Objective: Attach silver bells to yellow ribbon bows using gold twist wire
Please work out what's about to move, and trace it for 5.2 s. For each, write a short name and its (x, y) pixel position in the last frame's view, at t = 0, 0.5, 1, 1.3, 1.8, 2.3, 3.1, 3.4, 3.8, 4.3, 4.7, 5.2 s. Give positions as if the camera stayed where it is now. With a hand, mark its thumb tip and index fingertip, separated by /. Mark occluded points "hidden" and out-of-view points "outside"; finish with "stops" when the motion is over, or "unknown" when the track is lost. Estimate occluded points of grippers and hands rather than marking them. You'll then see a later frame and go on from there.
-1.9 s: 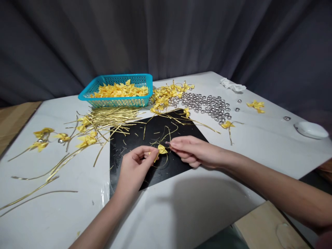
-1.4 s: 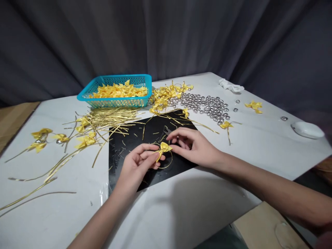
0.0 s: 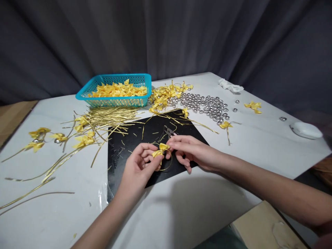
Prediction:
yellow bow with bell and wire: (162, 149) (160, 152) (159, 147) (159, 147) (160, 152) (162, 143) (165, 150) (158, 152) (164, 162) (157, 156) (163, 168) (160, 168)
left hand: (166, 155)/(157, 152) (159, 157)/(154, 150) (149, 153)/(148, 155) (146, 153)/(150, 159) (150, 155)/(153, 161) (143, 153)/(148, 158) (164, 154)/(164, 156) (158, 152)/(159, 155) (164, 152)/(164, 163) (161, 152)/(158, 159) (164, 159)/(162, 171) (162, 159)/(160, 170)
right hand: (166, 146)/(167, 150) (172, 149)/(173, 150) (176, 142)/(174, 140) (177, 140)/(178, 139) (174, 148)/(173, 147) (181, 135)/(184, 135) (167, 161)/(164, 163) (168, 158)/(166, 147) (169, 159)/(165, 157) (169, 163)/(166, 158) (165, 163)/(163, 158) (170, 170)/(166, 169)

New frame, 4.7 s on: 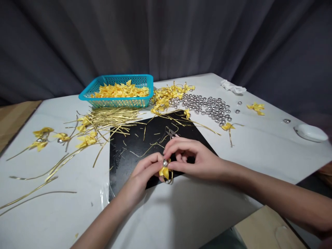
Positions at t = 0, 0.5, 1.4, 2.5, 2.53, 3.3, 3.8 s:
yellow bow with bell and wire: (165, 169) (162, 169) (167, 151) (166, 155) (166, 155) (169, 157) (171, 153)
left hand: (166, 161)/(164, 173) (164, 160)/(162, 172) (164, 150)/(163, 158) (170, 157)/(169, 164) (170, 157)/(169, 164) (175, 162)/(167, 170) (171, 158)/(169, 161)
right hand: (167, 165)/(164, 159) (172, 172)/(168, 171) (170, 150)/(170, 147) (169, 153)/(170, 154) (169, 153)/(170, 154) (166, 153)/(171, 155) (169, 149)/(173, 152)

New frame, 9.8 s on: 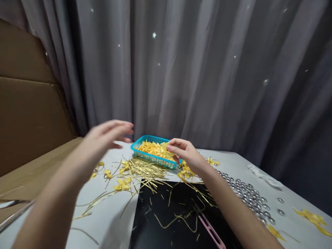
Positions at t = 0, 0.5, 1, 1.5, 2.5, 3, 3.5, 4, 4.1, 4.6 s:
plain yellow ribbon bow: (166, 147) (182, 162) (182, 154) (183, 166) (179, 169) (178, 168) (178, 164) (173, 154) (173, 154) (174, 160)
left hand: (143, 134)/(142, 134) (181, 162)/(179, 163) (185, 159)/(178, 154) (185, 167)/(179, 164) (173, 169)/(173, 175) (175, 165)/(172, 170) (175, 164)/(171, 170) (175, 156)/(169, 162) (174, 156)/(169, 162) (175, 161)/(169, 165)
right hand: (164, 145)/(167, 149) (179, 156)/(179, 159) (181, 150)/(181, 150) (187, 161)/(183, 164) (183, 163)/(188, 168) (183, 165)/(186, 168) (181, 159)/(184, 162) (171, 161)/(173, 166) (171, 161)/(175, 166) (178, 156)/(177, 155)

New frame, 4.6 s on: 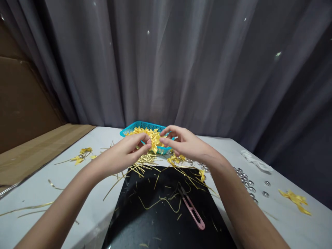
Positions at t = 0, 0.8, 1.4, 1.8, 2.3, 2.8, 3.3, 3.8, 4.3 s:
plain yellow ribbon bow: (155, 144) (157, 146) (155, 141) (156, 147) (158, 143) (158, 144) (156, 146) (156, 145) (158, 153)
left hand: (154, 145)/(150, 150) (154, 146)/(150, 152) (153, 143)/(151, 150) (154, 143)/(150, 152) (156, 147)/(156, 145) (161, 149)/(159, 147) (158, 148)/(154, 145) (157, 145)/(154, 143) (159, 153)/(157, 151)
right hand: (159, 140)/(160, 140) (162, 142)/(164, 146) (149, 148)/(157, 153) (155, 152)/(163, 155) (154, 152)/(160, 154) (154, 154)/(157, 157) (156, 147)/(158, 143) (154, 153)/(162, 158) (158, 160)/(167, 161)

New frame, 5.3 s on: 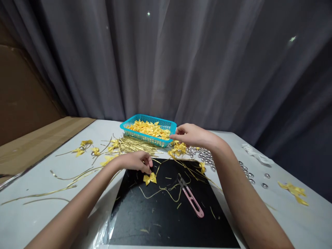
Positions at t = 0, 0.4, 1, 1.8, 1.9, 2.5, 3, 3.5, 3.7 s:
gold twist wire: (160, 190) (164, 189) (173, 193) (156, 147) (155, 145) (151, 144) (155, 149) (159, 148) (156, 144)
left hand: (150, 175)/(150, 168) (160, 189)/(161, 183) (164, 184)/(163, 190) (154, 137)/(150, 143) (153, 135)/(150, 141) (152, 134)/(148, 140) (141, 155)/(135, 158) (133, 141)/(136, 145) (133, 137)/(142, 137)
right hand: (170, 138)/(180, 142) (172, 136)/(182, 139) (174, 136)/(184, 139) (159, 152)/(158, 152) (157, 150)/(153, 145) (153, 148)/(153, 150) (173, 147)/(174, 148) (184, 146)/(183, 147) (181, 151)/(180, 152)

